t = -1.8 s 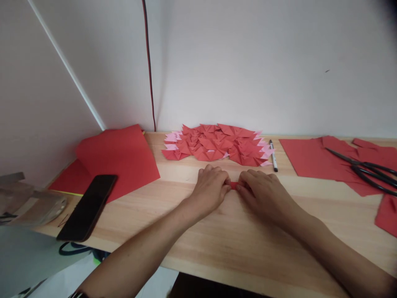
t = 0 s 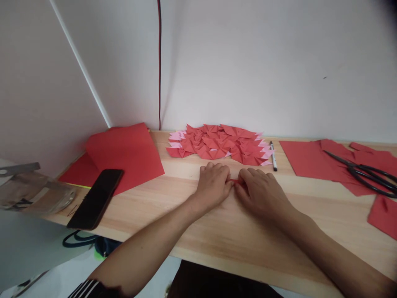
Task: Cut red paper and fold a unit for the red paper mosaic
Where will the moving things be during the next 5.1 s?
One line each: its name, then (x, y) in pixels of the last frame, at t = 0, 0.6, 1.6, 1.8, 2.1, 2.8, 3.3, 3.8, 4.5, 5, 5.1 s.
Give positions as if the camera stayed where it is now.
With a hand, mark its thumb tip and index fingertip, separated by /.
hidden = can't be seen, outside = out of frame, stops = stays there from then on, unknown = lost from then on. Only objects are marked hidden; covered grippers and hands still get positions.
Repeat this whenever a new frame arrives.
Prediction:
folded red paper strip: (234, 182) (234, 182) (234, 181) (234, 182) (235, 183) (235, 183) (236, 184) (237, 180) (237, 193) (239, 194) (243, 182)
left hand: (231, 182)/(227, 182) (231, 182)/(227, 182) (234, 182)/(226, 181) (232, 182)/(226, 181) (230, 182)/(226, 181) (231, 182)/(226, 180) (229, 184)/(228, 181) (231, 174)/(232, 175) (235, 189)/(238, 195) (241, 189)/(245, 193) (243, 182)/(244, 183)
right hand: (238, 183)/(244, 186) (241, 183)/(244, 186) (241, 182)/(244, 186) (240, 182)/(244, 186) (245, 184)/(245, 187) (244, 183)/(245, 186) (247, 184)/(245, 187) (251, 179)/(252, 185) (247, 187)/(246, 194) (249, 183)/(247, 187) (261, 166)/(256, 159)

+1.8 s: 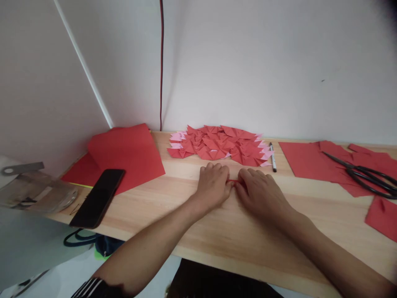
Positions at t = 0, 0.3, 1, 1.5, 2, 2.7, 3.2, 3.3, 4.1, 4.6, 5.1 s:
folded red paper strip: (234, 182) (235, 183) (235, 183) (236, 184) (237, 180) (237, 193) (239, 194) (243, 183) (245, 164) (241, 174) (243, 180)
left hand: (232, 183)/(227, 181) (230, 182)/(226, 181) (231, 182)/(226, 180) (229, 184)/(228, 181) (231, 174)/(232, 175) (235, 189)/(238, 195) (240, 189)/(244, 193) (243, 182)/(243, 184) (236, 153)/(237, 156) (235, 159)/(239, 167) (246, 177)/(243, 181)
right hand: (240, 182)/(243, 186) (245, 184)/(245, 187) (244, 183)/(244, 186) (246, 184)/(245, 187) (251, 179)/(252, 185) (247, 187)/(246, 194) (249, 183)/(247, 187) (261, 167)/(256, 159) (255, 165)/(254, 178) (251, 172)/(252, 177) (249, 169)/(247, 167)

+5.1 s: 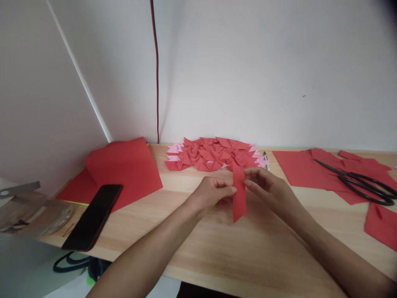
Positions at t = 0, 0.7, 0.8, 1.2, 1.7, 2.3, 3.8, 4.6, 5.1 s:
folded red paper strip: (239, 192) (233, 179) (232, 179) (232, 183) (229, 191) stops
left hand: (242, 190)/(239, 193) (235, 183)/(234, 184) (235, 183)/(234, 185) (233, 192)/(237, 196) (216, 210)/(228, 209) (219, 210)/(227, 206) (222, 215)/(229, 210) (228, 218)/(235, 211) (229, 219)/(236, 210)
right hand: (245, 181)/(243, 178) (247, 194)/(234, 189) (245, 193)/(234, 189) (240, 193)/(240, 195) (238, 202)/(237, 206) (236, 197)/(240, 202) (236, 198)/(243, 202) stops

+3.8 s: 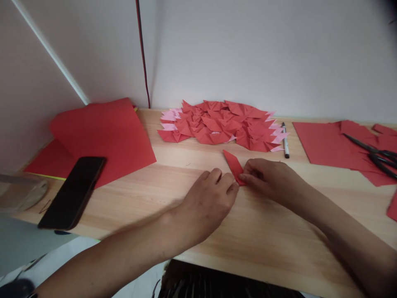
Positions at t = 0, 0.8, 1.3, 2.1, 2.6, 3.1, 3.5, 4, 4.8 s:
left hand: (226, 195)/(234, 188) (233, 199)/(241, 190) (234, 199)/(242, 189) (233, 201)/(244, 184) stops
right hand: (242, 175)/(250, 180) (242, 174)/(253, 179) (242, 173)/(253, 178) (242, 172)/(251, 177) (256, 174)/(256, 183) (251, 175)/(255, 184) (249, 175)/(257, 185) (262, 180)/(252, 178) (274, 203)/(249, 187)

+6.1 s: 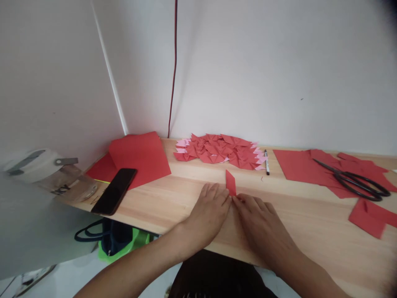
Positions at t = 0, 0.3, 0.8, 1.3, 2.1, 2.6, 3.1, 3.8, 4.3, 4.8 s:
folded red paper strip: (231, 185) (230, 184) (231, 188) (238, 192) (238, 196) (234, 194) (231, 196) (235, 194) (234, 195) (233, 199)
left hand: (225, 207)/(233, 198) (219, 208)/(226, 199) (226, 209)/(230, 199) (223, 213)/(234, 200) (213, 212)/(232, 203) (216, 213)/(230, 200) (220, 214)/(228, 202) (222, 216)/(228, 199) (221, 216)/(229, 199) (217, 209)/(231, 203)
right hand: (250, 212)/(234, 199) (245, 207)/(228, 195) (247, 193)/(232, 186) (234, 214)/(226, 196) (251, 210)/(249, 191) (232, 216)/(229, 196) (236, 216)/(230, 196) (230, 219)/(225, 197) (232, 216)/(228, 197) (239, 227)/(238, 203)

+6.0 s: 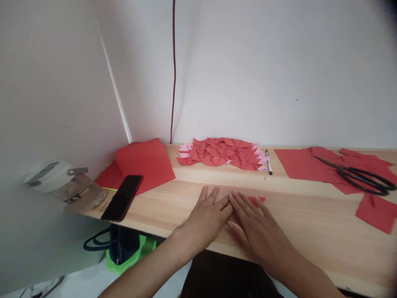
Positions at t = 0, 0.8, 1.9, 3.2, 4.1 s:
folded red paper strip: (247, 199) (238, 201) (240, 188) (228, 174) (231, 173)
left hand: (227, 217)/(236, 203) (227, 208)/(232, 207) (235, 175)/(241, 177) (236, 176)/(232, 171) (239, 177)/(234, 175)
right hand: (231, 222)/(229, 199) (243, 223)/(241, 201) (270, 196)/(261, 183) (236, 180)/(237, 185) (239, 178)/(241, 183)

